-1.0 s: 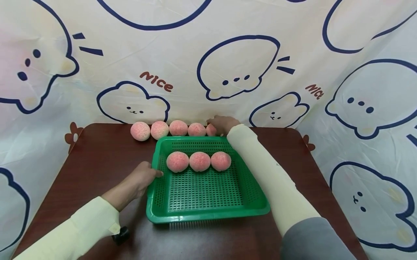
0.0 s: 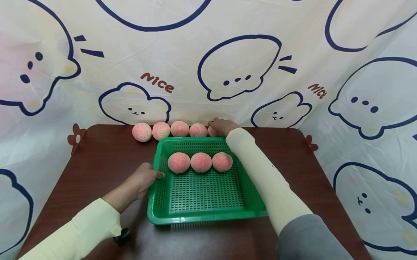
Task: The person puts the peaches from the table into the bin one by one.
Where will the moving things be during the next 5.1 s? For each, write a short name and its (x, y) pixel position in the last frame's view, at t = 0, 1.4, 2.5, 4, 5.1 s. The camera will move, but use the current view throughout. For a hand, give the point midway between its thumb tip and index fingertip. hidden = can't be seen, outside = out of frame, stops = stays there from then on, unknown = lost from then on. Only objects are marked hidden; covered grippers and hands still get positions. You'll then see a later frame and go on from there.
pink peach: (215, 131) (230, 124) (238, 121) (239, 132) (211, 153)
right hand: (208, 131) (222, 125) (230, 121) (230, 132) (203, 154)

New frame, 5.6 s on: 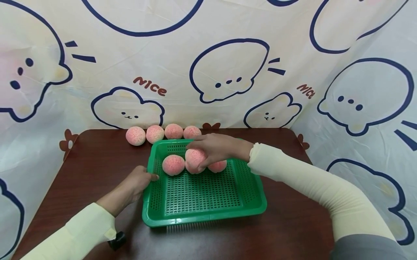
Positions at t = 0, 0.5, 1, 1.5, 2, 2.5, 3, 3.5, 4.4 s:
pink peach: (195, 159) (190, 165) (185, 170) (183, 175) (183, 181) stops
right hand: (187, 161) (181, 167) (177, 171) (176, 177) (178, 182) (177, 184) (177, 185) (185, 169) (239, 149)

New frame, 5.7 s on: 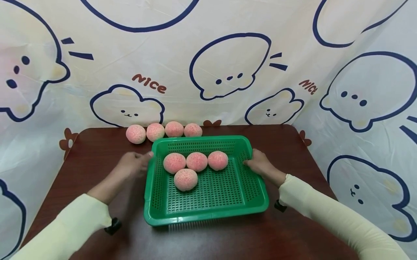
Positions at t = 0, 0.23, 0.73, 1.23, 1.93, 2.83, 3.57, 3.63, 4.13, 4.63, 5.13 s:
pink and cream peach: (136, 134) (136, 134) (136, 134) (139, 134) (138, 136) (136, 124) (165, 124) (167, 125) (176, 129) (185, 134) (192, 139)
left hand: (145, 158) (130, 136) (131, 123) (135, 128) (137, 133) (134, 125) (164, 123) (166, 125) (175, 127) (184, 133) (190, 139)

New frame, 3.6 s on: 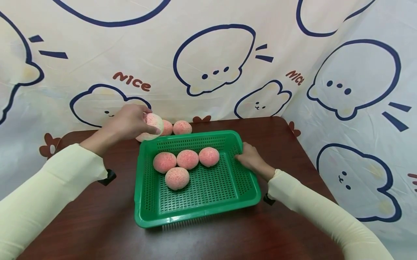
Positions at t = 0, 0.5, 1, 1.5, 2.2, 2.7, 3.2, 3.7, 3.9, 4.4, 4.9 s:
pink and cream peach: (152, 125) (161, 128) (171, 133) (179, 137) (192, 145) (200, 159) (202, 162) (203, 165) (203, 166) (204, 169) (204, 171)
left hand: (152, 124) (161, 126) (171, 132) (178, 138) (192, 145) (200, 160) (203, 163) (204, 168) (204, 171) (205, 175) (203, 178)

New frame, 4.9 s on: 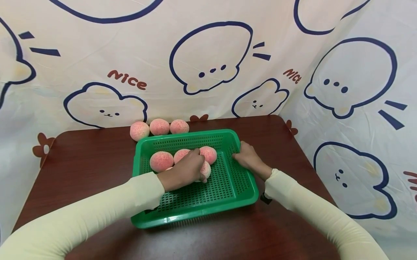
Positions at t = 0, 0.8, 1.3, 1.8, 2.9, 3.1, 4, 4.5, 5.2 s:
pink and cream peach: (139, 131) (139, 131) (139, 131) (139, 131) (139, 131) (138, 132) (139, 131) (139, 131) (129, 133)
left hand: (201, 178) (200, 177) (200, 173) (198, 160) (138, 122) (138, 120) unknown

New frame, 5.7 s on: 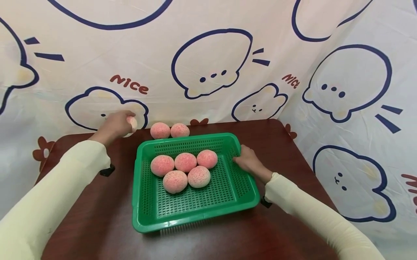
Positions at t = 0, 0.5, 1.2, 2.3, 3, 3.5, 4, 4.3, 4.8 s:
pink and cream peach: (128, 125) (128, 122) (140, 126) (156, 141) (166, 152) (169, 163) (169, 175) (170, 183) (169, 193)
left hand: (129, 122) (129, 120) (140, 122) (160, 137) (169, 149) (172, 162) (172, 173) (172, 180) (171, 194)

